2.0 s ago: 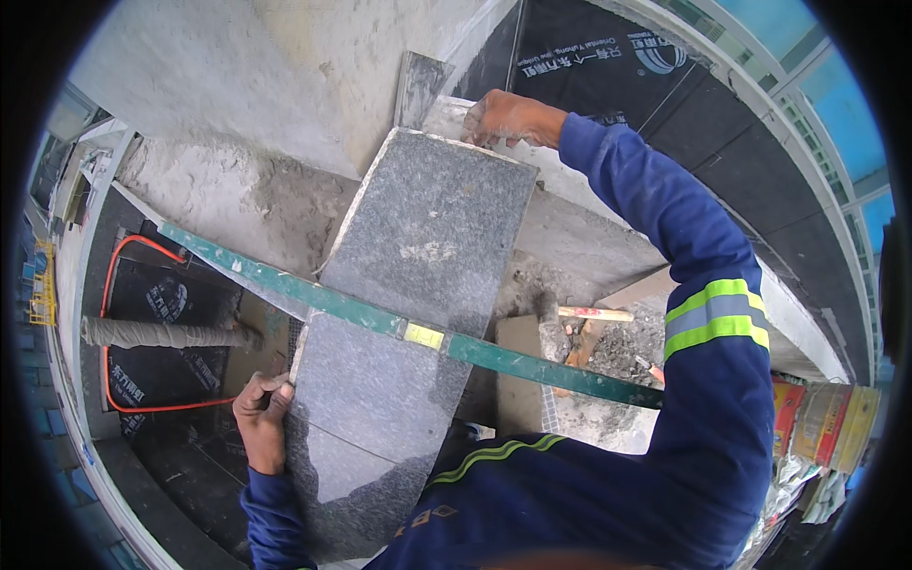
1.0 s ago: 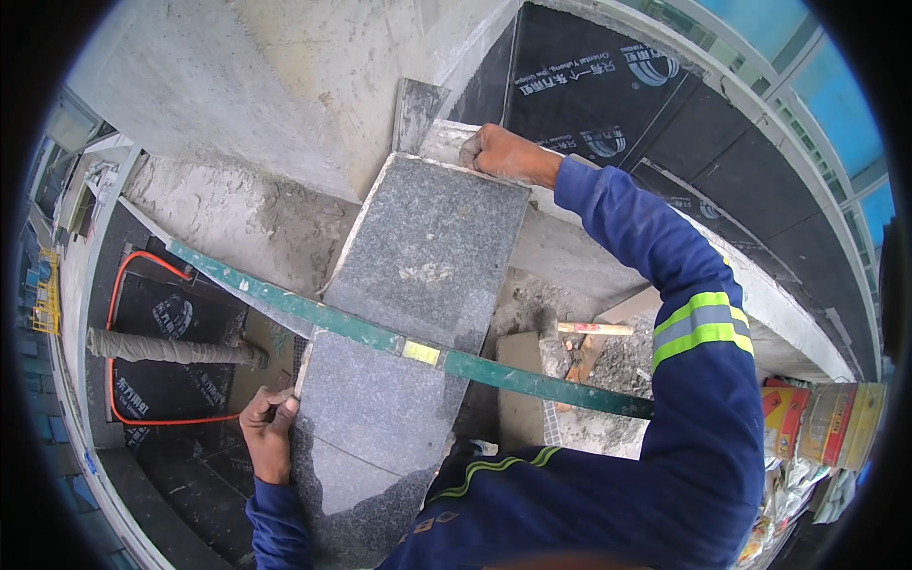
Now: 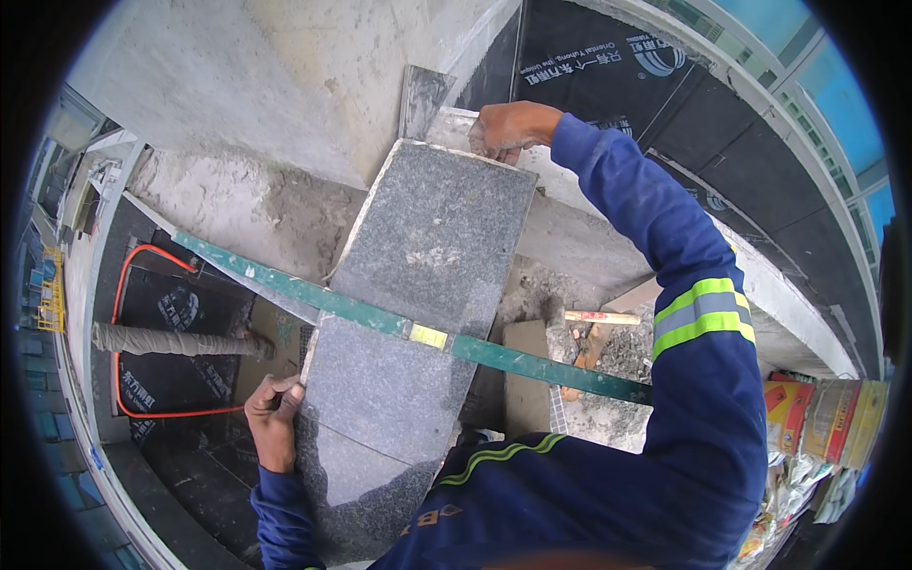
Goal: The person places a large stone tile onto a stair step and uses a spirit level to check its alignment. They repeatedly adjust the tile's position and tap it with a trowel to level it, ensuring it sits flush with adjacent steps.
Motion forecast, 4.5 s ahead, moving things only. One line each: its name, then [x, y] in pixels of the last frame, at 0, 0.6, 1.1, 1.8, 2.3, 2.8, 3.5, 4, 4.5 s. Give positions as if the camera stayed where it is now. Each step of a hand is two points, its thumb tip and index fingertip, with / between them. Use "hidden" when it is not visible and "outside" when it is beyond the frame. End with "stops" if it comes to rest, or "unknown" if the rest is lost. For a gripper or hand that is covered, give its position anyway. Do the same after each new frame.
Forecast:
right hand: [480, 156]/[478, 159] [468, 146]/[467, 145] [461, 153]/[457, 143] [472, 152]/[469, 153] [471, 147]/[471, 150] [463, 150]/[473, 137] [463, 145]/[468, 139] [459, 143]/[463, 146] [464, 148]/[470, 151]

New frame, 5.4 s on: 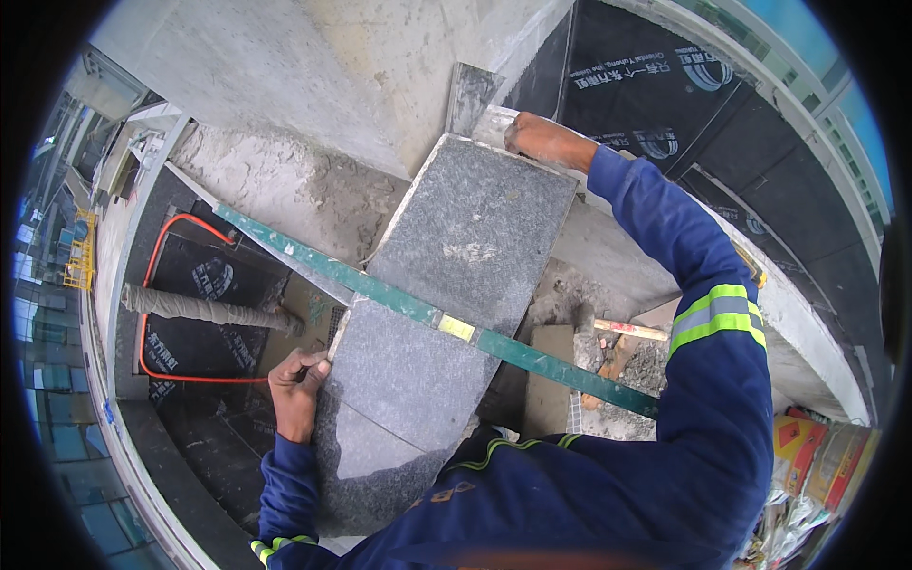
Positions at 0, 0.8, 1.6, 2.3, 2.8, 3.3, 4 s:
left hand: [327, 366]/[329, 357] [324, 362]/[325, 356] [321, 363]/[323, 359] [325, 360]/[326, 356] [437, 157]/[434, 148] [490, 142]/[477, 141] [499, 147]/[481, 145]

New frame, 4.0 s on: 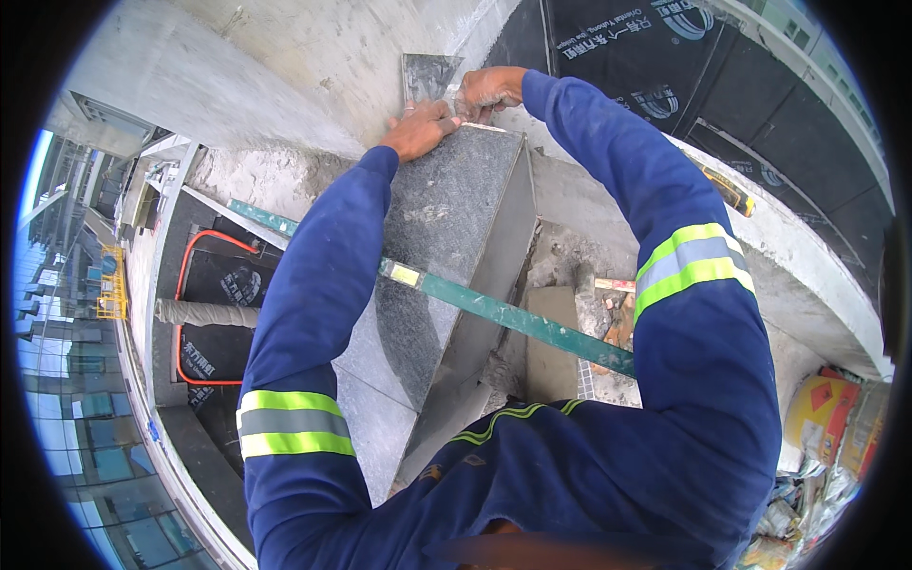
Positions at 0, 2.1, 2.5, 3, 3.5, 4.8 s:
long green spirit level: [405, 276] [405, 276] [405, 276] [405, 276] [405, 276] [417, 253]
left hand: [458, 120]/[447, 123] [437, 122]/[432, 118] [429, 117]/[438, 104] [292, 171]/[279, 187] [379, 414]/[358, 343] [339, 347]/[323, 312]
right hand: [466, 119]/[462, 119] [459, 119]/[452, 122] [467, 97]/[467, 98] [462, 66]/[475, 66] [459, 94]/[433, 61] [283, 296]/[293, 264]

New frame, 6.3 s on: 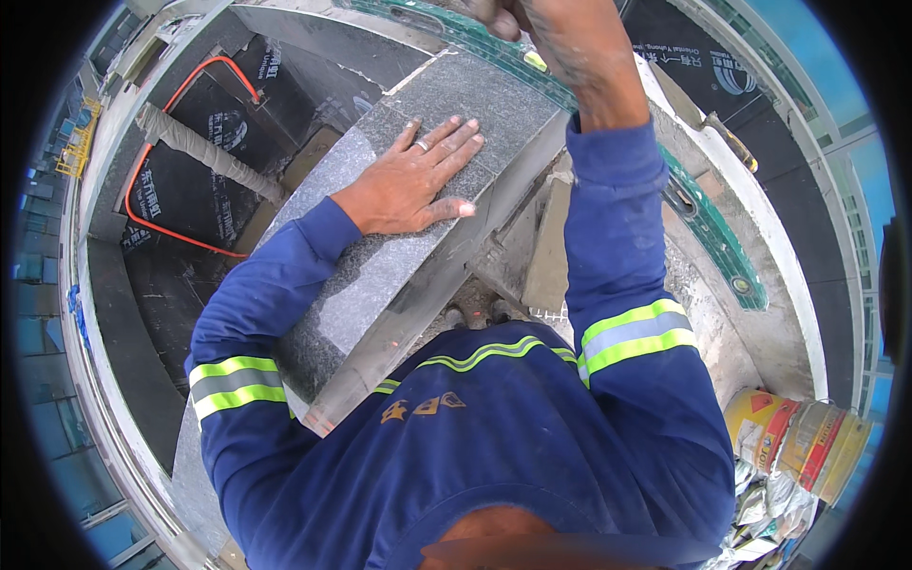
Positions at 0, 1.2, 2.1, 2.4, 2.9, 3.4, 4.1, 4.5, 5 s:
left hand: [470, 216]/[478, 139] [405, 107]/[399, 83] [399, 102]/[393, 87] [399, 103]/[393, 89] [401, 101]/[397, 91] [401, 100]/[397, 86] [401, 101]/[395, 86] [414, 111]/[403, 80] [483, 254]/[493, 169]
right hand: outside [527, 171]/[513, 171] [518, 169]/[505, 171] [512, 178]/[510, 161] [524, 177]/[506, 161] [519, 182]/[509, 169] [510, 177]/[509, 161] [535, 185]/[533, 164] [564, 219]/[569, 205]

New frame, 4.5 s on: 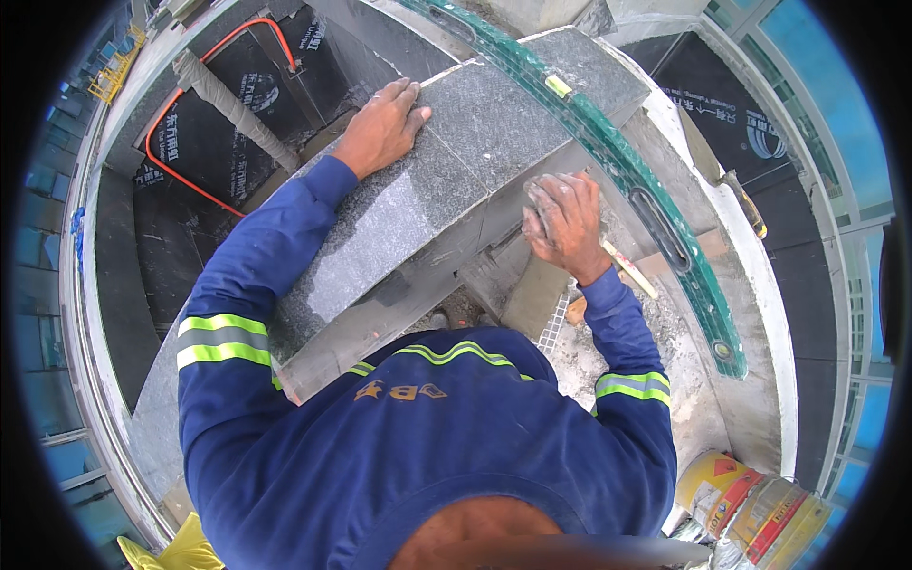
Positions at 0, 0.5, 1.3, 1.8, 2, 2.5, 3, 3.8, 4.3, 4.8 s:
long green spirit level: [557, 91] [557, 91] [557, 91] [557, 91] [557, 91] [557, 91] [557, 91] [562, 124] [547, 160] [530, 175]
left hand: [428, 114]/[424, 82] [461, 268]/[490, 186] [409, 119]/[400, 77] [410, 272]/[445, 217] [347, 163]/[342, 151] [288, 150]/[287, 156] [279, 150]/[276, 165] [468, 46]/[495, 32] [422, 72]/[449, 54] [417, 75]/[449, 53]
right hand: [530, 209]/[531, 189] [555, 249]/[564, 236] [560, 255]/[566, 243] [598, 245]/[615, 235] [579, 242]/[599, 232] [554, 266]/[563, 274] [560, 259]/[567, 263] [631, 240]/[626, 199] [633, 235]/[608, 212] [601, 263]/[601, 220]

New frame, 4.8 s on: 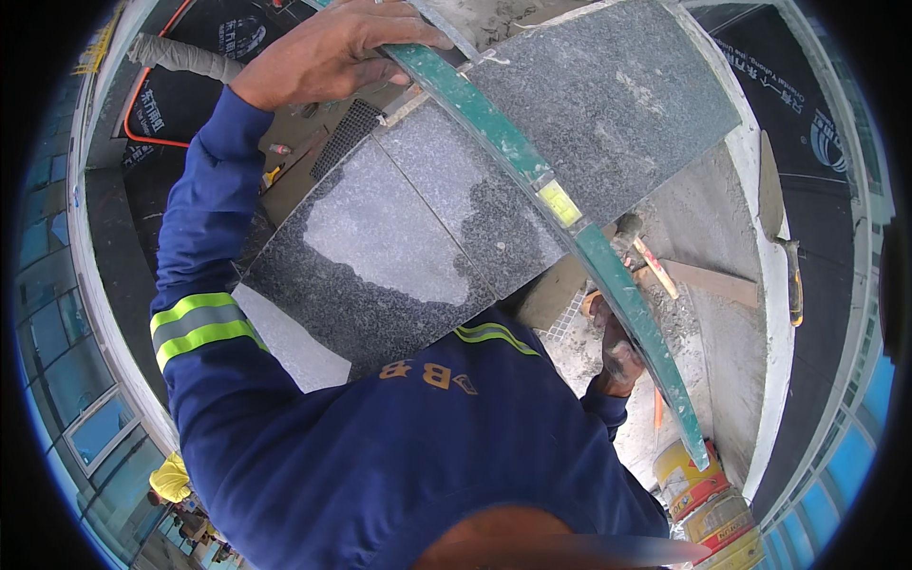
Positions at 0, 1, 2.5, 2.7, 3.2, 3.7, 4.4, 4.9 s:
long green spirit level: [559, 205] [552, 210] [646, 97] [657, 94] [606, 139] [608, 150] [598, 167] [598, 167]
left hand: [395, 84]/[446, 43] [307, 61]/[298, 49] outside outside [443, 6]/outside outside outside [422, 68]/[431, 42]
right hand: [614, 356]/[632, 284] [617, 299]/[601, 296] [721, 295]/[725, 252] [728, 277]/[731, 236] [696, 314]/[691, 263] [658, 322]/[671, 272] [655, 272]/[650, 276] [669, 236]/[656, 236]

